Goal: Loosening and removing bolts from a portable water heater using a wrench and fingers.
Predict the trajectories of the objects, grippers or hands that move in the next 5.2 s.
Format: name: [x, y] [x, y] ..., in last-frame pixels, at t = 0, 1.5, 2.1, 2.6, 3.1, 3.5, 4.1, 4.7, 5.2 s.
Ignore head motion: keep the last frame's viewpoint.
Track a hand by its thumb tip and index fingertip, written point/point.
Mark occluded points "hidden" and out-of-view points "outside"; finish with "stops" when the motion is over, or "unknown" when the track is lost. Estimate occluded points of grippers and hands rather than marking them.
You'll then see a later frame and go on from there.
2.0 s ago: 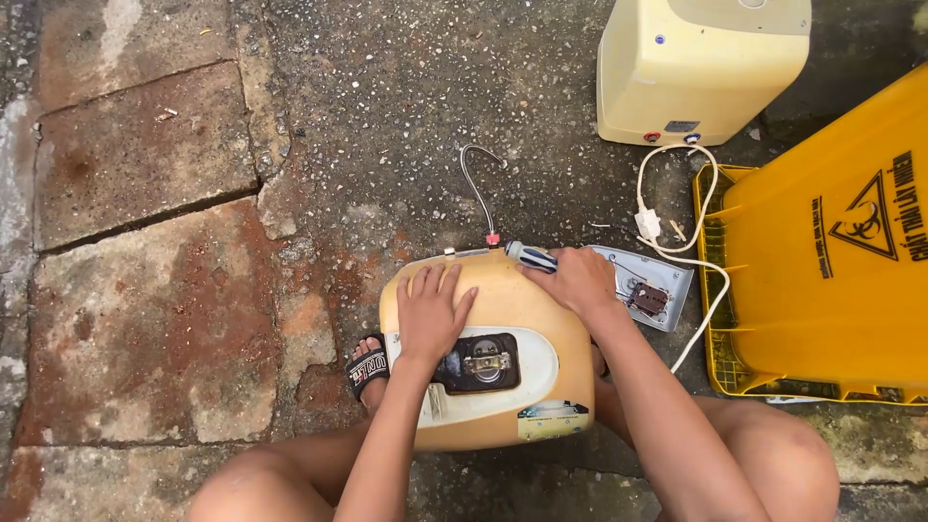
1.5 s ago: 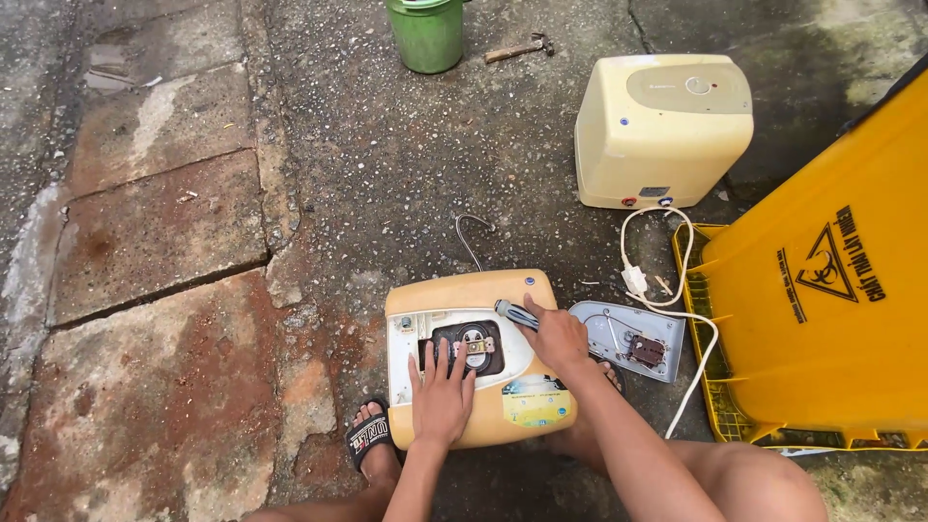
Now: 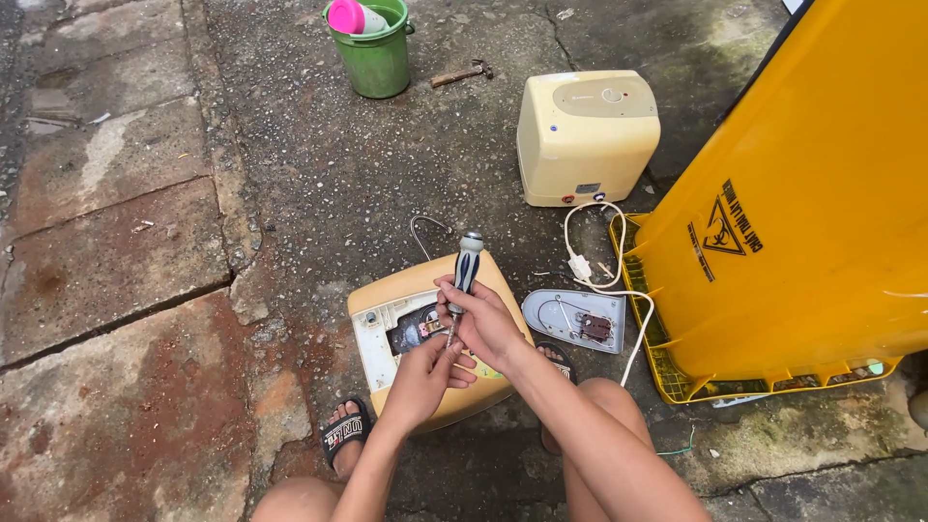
gray and blue screwdriver: [464, 278] [412, 281] [454, 251] [440, 303] [408, 305] [404, 292] [385, 297] [388, 323] [385, 317]
small steel wrench: [566, 316] [566, 316] [558, 307] [554, 301] [553, 309] [553, 315] [552, 326] [461, 284] [441, 300]
left hand: [456, 345]/[469, 349] [390, 301]/[395, 299] [433, 297]/[434, 282] [411, 347]/[410, 336] [374, 352]/[388, 337] [370, 350]/[385, 329] [383, 343]/[379, 333] [405, 350]/[391, 353] [415, 340]/[393, 342]
right hand: [442, 286]/[437, 280] [435, 285]/[435, 287] [513, 231]/[499, 237] [567, 310]/[563, 307] [574, 318]/[574, 313] [564, 320]/[574, 313] [558, 324]/[558, 336] [456, 284]/[461, 280] [438, 302]/[438, 297]

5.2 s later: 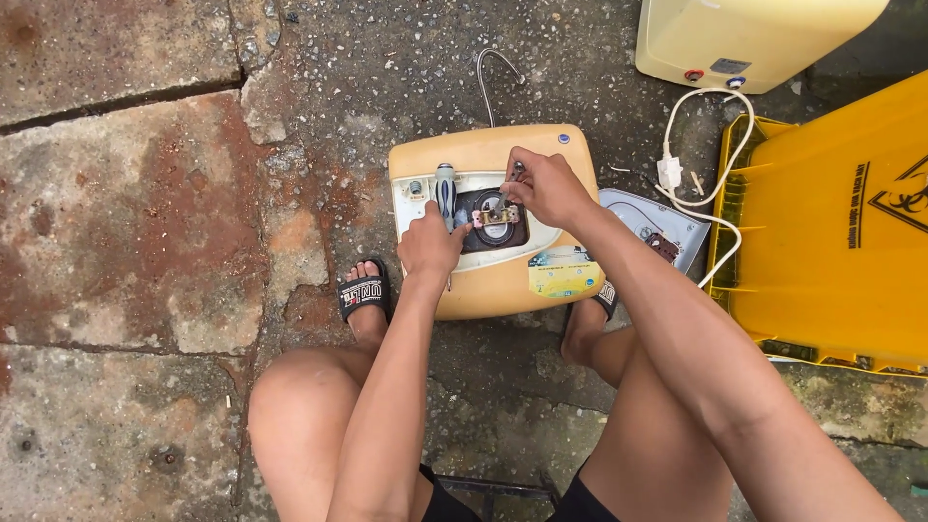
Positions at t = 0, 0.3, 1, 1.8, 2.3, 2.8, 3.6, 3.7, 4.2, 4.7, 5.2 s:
gray and blue screwdriver: [445, 203] [448, 197] [440, 215] [440, 215] [451, 215] [542, 167] [535, 199] stops
small steel wrench: [510, 186] [512, 186] [509, 202] [522, 213] [518, 211] [519, 209] [521, 205] [513, 205] [508, 208] hidden hidden
left hand: [466, 227]/[437, 222] [467, 217]/[432, 205] [504, 224]/[499, 210] [506, 238]/[509, 206] [425, 228]/[432, 212] [498, 191]/[511, 182] [442, 223]/[409, 190] [440, 231]/[405, 201] [459, 229]/[447, 204] [497, 213]/[505, 215] [507, 216]/[502, 213]
right hand: [507, 188]/[509, 182] [511, 187]/[519, 175] [509, 202]/[523, 190] [526, 201]/[538, 202] [528, 204]/[541, 199] [526, 205]/[531, 204] [534, 202]/[531, 200] [526, 198]/[522, 194] [519, 203]/[523, 204] [523, 205]/[520, 207] [517, 195]/[515, 192]

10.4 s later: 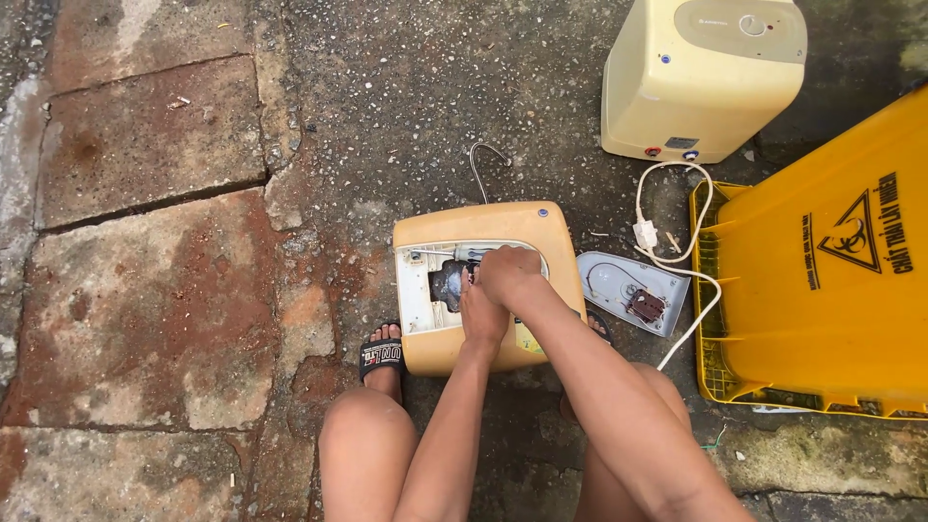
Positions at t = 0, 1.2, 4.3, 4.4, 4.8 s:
left hand: [499, 289]/[488, 271] [486, 275]/[492, 273] unknown

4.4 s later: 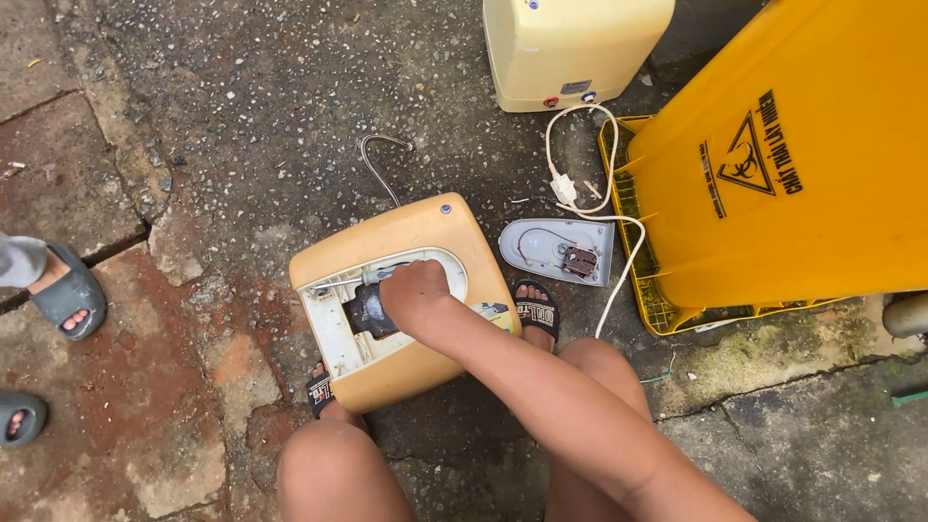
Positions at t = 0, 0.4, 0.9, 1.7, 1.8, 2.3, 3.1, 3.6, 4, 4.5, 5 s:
shiny combination wrench: hidden [352, 321] [410, 351] [409, 307] [412, 307] [415, 303] [379, 304] [386, 299] [387, 301] [403, 308] [394, 335]
left hand: outside/[26, 217] [338, 332]/[364, 328] [404, 335]/[414, 327] [411, 320]/[416, 314] [410, 321]/[415, 320] [394, 318]/[406, 307] [372, 306]/[379, 321] [385, 299]/[390, 320] [387, 301]/[395, 321] [404, 318]/[416, 324] [394, 312]/[408, 309]
right hand: [403, 303]/[405, 307] [404, 326]/[397, 319] [415, 308]/[398, 301] [427, 304]/[398, 291] [430, 303]/[400, 294] [424, 306]/[400, 306] [419, 303]/[413, 294] [422, 301]/[420, 291] [422, 296]/[417, 290] [426, 305]/[414, 297] [418, 292]/[407, 293]

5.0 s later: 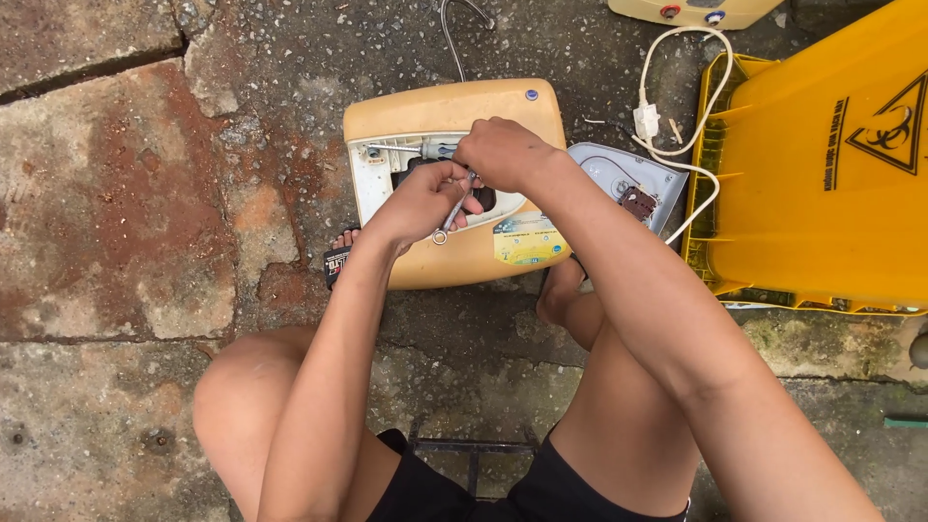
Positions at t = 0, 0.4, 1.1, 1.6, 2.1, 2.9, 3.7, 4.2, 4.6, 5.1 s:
orange-beige portable water heater: [457, 184] [457, 184] [457, 184] [457, 184] [457, 184] [455, 195] [461, 213] stops
shiny combination wrench: [455, 210] [456, 203] [500, 194] [483, 193] [468, 172] [452, 187] [463, 197] [463, 200] [467, 198] [460, 203]
left hand: [464, 185]/[477, 188] [466, 175]/[477, 176] [517, 211]/[528, 209] [490, 208]/[496, 203] [472, 178]/[472, 187] [460, 191]/[459, 204] [468, 201]/[472, 208] [461, 204]/[463, 211] [452, 203]/[455, 197] [450, 212]/[440, 205]
right hand: [487, 175]/[474, 173] [486, 170]/[472, 166] [477, 155]/[483, 160] [466, 167]/[473, 160] [475, 168]/[473, 165] [479, 181]/[477, 176] [482, 193]/[477, 195] [478, 200]/[479, 189] [481, 204]/[485, 201] [486, 209]/[488, 212]

